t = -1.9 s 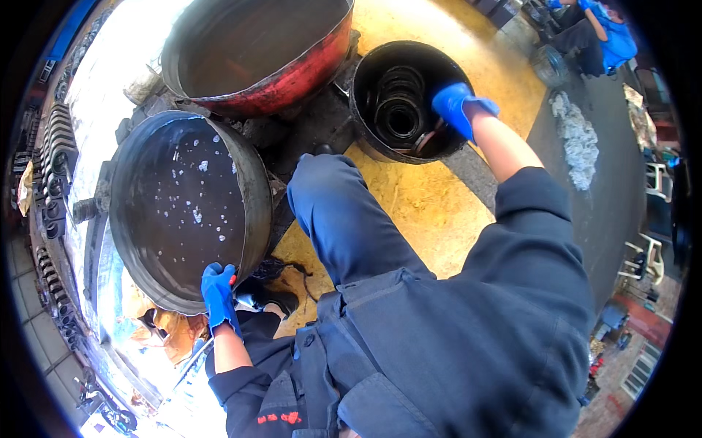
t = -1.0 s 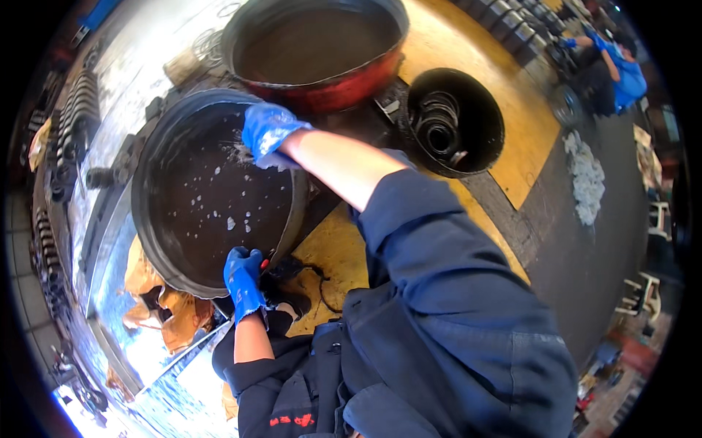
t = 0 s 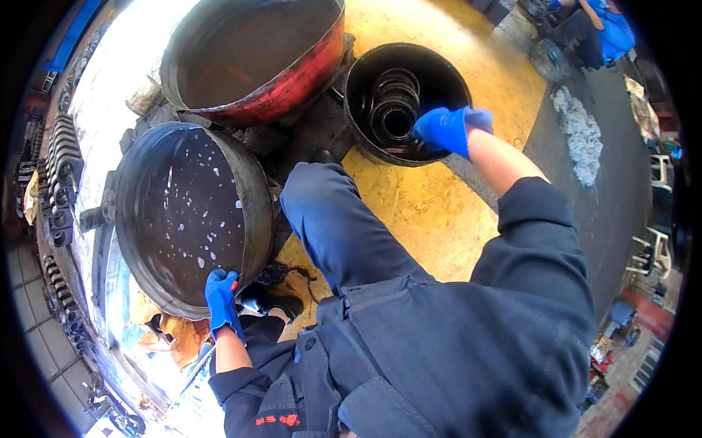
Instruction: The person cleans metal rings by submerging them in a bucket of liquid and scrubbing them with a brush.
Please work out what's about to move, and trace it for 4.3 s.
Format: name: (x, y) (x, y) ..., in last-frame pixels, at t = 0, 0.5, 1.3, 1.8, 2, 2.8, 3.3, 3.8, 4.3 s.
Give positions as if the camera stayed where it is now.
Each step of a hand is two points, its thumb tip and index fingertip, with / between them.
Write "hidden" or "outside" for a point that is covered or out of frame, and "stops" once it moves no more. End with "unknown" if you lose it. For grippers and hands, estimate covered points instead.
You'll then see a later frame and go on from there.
small metal ring: (418, 139) (236, 117) hidden hidden hidden hidden hidden hidden hidden
right hand: (424, 135)/(426, 139) (235, 120)/(247, 116) (282, 96)/(294, 85) (391, 138)/(396, 124) (393, 134)/(398, 124) (189, 187)/(196, 193) (185, 167)/(188, 165) (434, 110)/(433, 101) (443, 140)/(440, 130)

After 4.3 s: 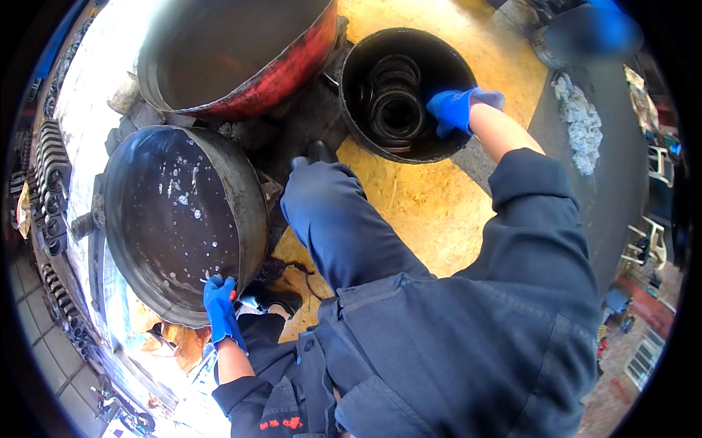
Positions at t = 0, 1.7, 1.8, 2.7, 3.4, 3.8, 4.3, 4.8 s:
right hand: (444, 134)/(440, 123) (427, 129)/(432, 125) (431, 133)/(435, 129) (197, 127)/(203, 127) (140, 174)/(145, 172) (394, 84)/(389, 75) (368, 70)/(377, 79) (381, 92)/(388, 97)

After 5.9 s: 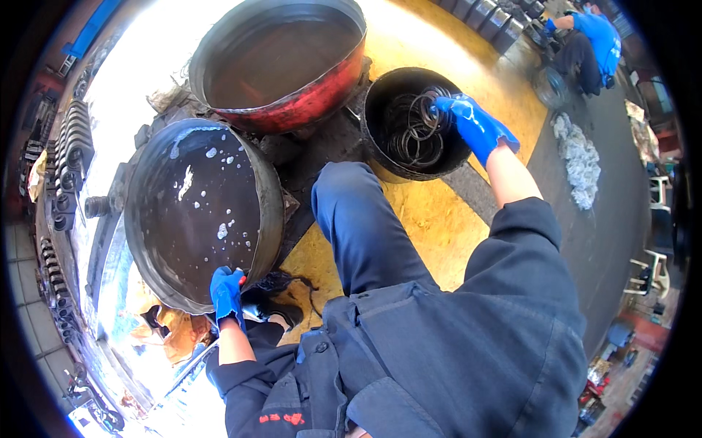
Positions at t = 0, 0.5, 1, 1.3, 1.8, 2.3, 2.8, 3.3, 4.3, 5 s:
bunch of copper and steel rings: (434, 109) (431, 110) (290, 103) (203, 217) (194, 228) (194, 249) (185, 260) (191, 200) (196, 273) (207, 274)
left hand: (239, 271)/(234, 277) (236, 271)/(232, 275) (225, 262)/(224, 262) (185, 260)/(191, 251) (172, 258)/(175, 252) (188, 251)/(188, 243) (181, 269)/(179, 259) (197, 217)/(197, 204) (196, 270)/(198, 270) (214, 278)/(213, 284)
right hand: (437, 104)/(435, 102) (437, 100)/(432, 100) (304, 76)/(295, 80) (198, 183)/(200, 187) (188, 212)/(191, 215) (187, 225)/(189, 225) (191, 203)/(189, 211) (205, 207)/(204, 209) (288, 116)/(301, 107) (416, 129)/(414, 125)

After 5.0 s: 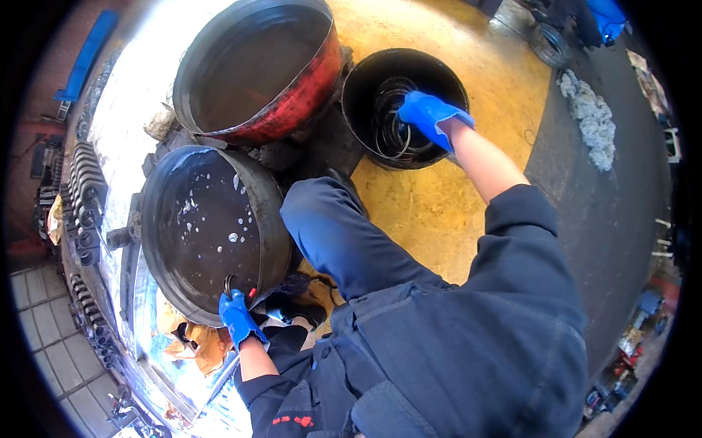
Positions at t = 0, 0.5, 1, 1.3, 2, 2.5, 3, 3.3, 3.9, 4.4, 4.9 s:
bunch of copper and steel rings: (228, 287) (232, 285) (233, 290) (232, 289) (233, 286) (235, 283) (243, 277) (240, 286) (233, 290) stops
bunch of dark metal rings: hidden hidden hidden hidden (384, 87) (402, 79) (233, 223) (221, 231) hidden hidden hidden
left hand: (234, 290)/(235, 295) (236, 293)/(238, 297) (240, 298)/(240, 302) (238, 295)/(241, 299) (238, 292)/(238, 295) (241, 288)/(238, 291) (243, 289)/(238, 292) (249, 287)/(241, 288) (239, 296)/(238, 301) stops
right hand: (404, 114)/(403, 110) (381, 112)/(379, 108) (373, 111)/(379, 112) (381, 121)/(386, 118) (390, 83)/(392, 86) (396, 52)/(384, 60) (214, 221)/(219, 225) (214, 215)/(219, 214) (400, 130)/(396, 122) (404, 161)/(397, 159) (401, 165)/(396, 164)

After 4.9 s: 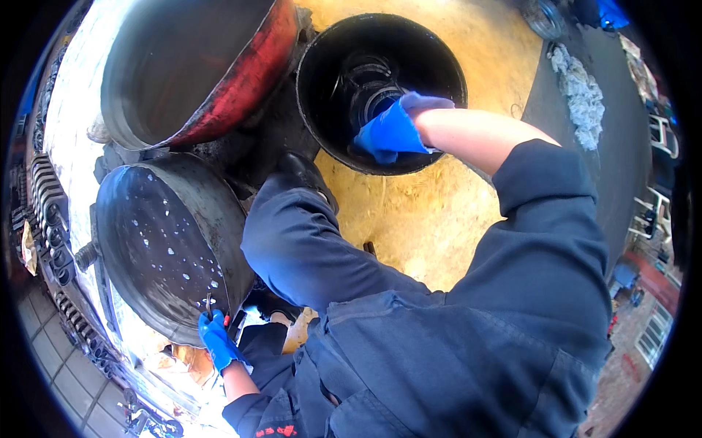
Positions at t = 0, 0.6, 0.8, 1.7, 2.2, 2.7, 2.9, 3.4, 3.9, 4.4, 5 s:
bunch of copper and steel rings: (208, 306) (210, 304) (211, 304) (211, 305) (212, 295) (213, 291) (214, 292) (213, 290) (210, 297) (215, 299) (211, 304)
bunch of dark metal rings: hidden hidden hidden hidden (390, 71) (158, 244) (187, 237) hidden hidden hidden hidden
right hand: (376, 162)/(369, 156) (375, 159)/(368, 150) (381, 155)/(373, 144) (383, 147)/(377, 134) (368, 73)/(366, 71) (157, 245)/(160, 238) (181, 243)/(180, 233) (147, 235)/(147, 216) (395, 52)/(407, 63) (392, 68)/(397, 74) (387, 52)/(394, 48)

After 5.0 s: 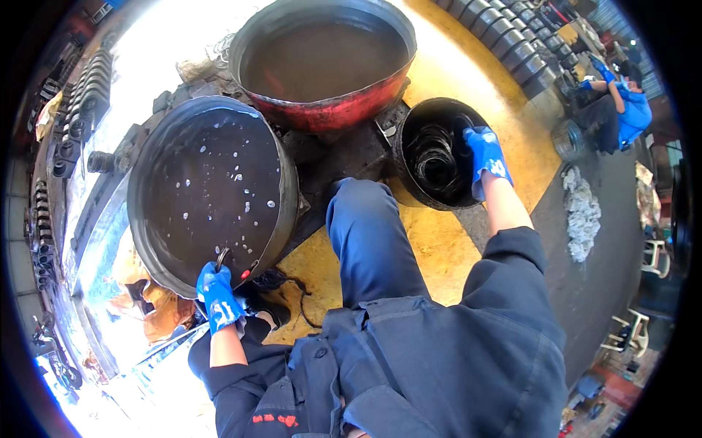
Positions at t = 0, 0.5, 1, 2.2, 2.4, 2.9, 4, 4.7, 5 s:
brush with red-tipped handle: (246, 274) (246, 274) (246, 274) (214, 237) (195, 211) (211, 204) (229, 243) (217, 203) (193, 217)
bunch of copper and steel rings: (222, 260) (214, 250) (201, 251) (202, 239) (214, 230) (230, 236) (227, 251) (221, 243) (216, 245)
large thin steel rings: (465, 131) (354, 101) (206, 229) hidden hidden hidden hidden hidden hidden
left hand: (224, 269)/(221, 270) (212, 244)/(217, 241) (179, 238)/(186, 229) (207, 239)/(207, 238) (219, 231)/(216, 222) (228, 240)/(224, 227) (215, 234)/(223, 235) (221, 253)/(217, 245) (218, 245)/(213, 235)
right hand: (467, 130)/(469, 130) (431, 86)/(424, 86) (214, 208)/(218, 204) (220, 225)/(233, 219) (200, 213)/(215, 212) (217, 191)/(224, 200) (242, 244)/(247, 241) (222, 199)/(227, 204) (197, 210)/(205, 218)

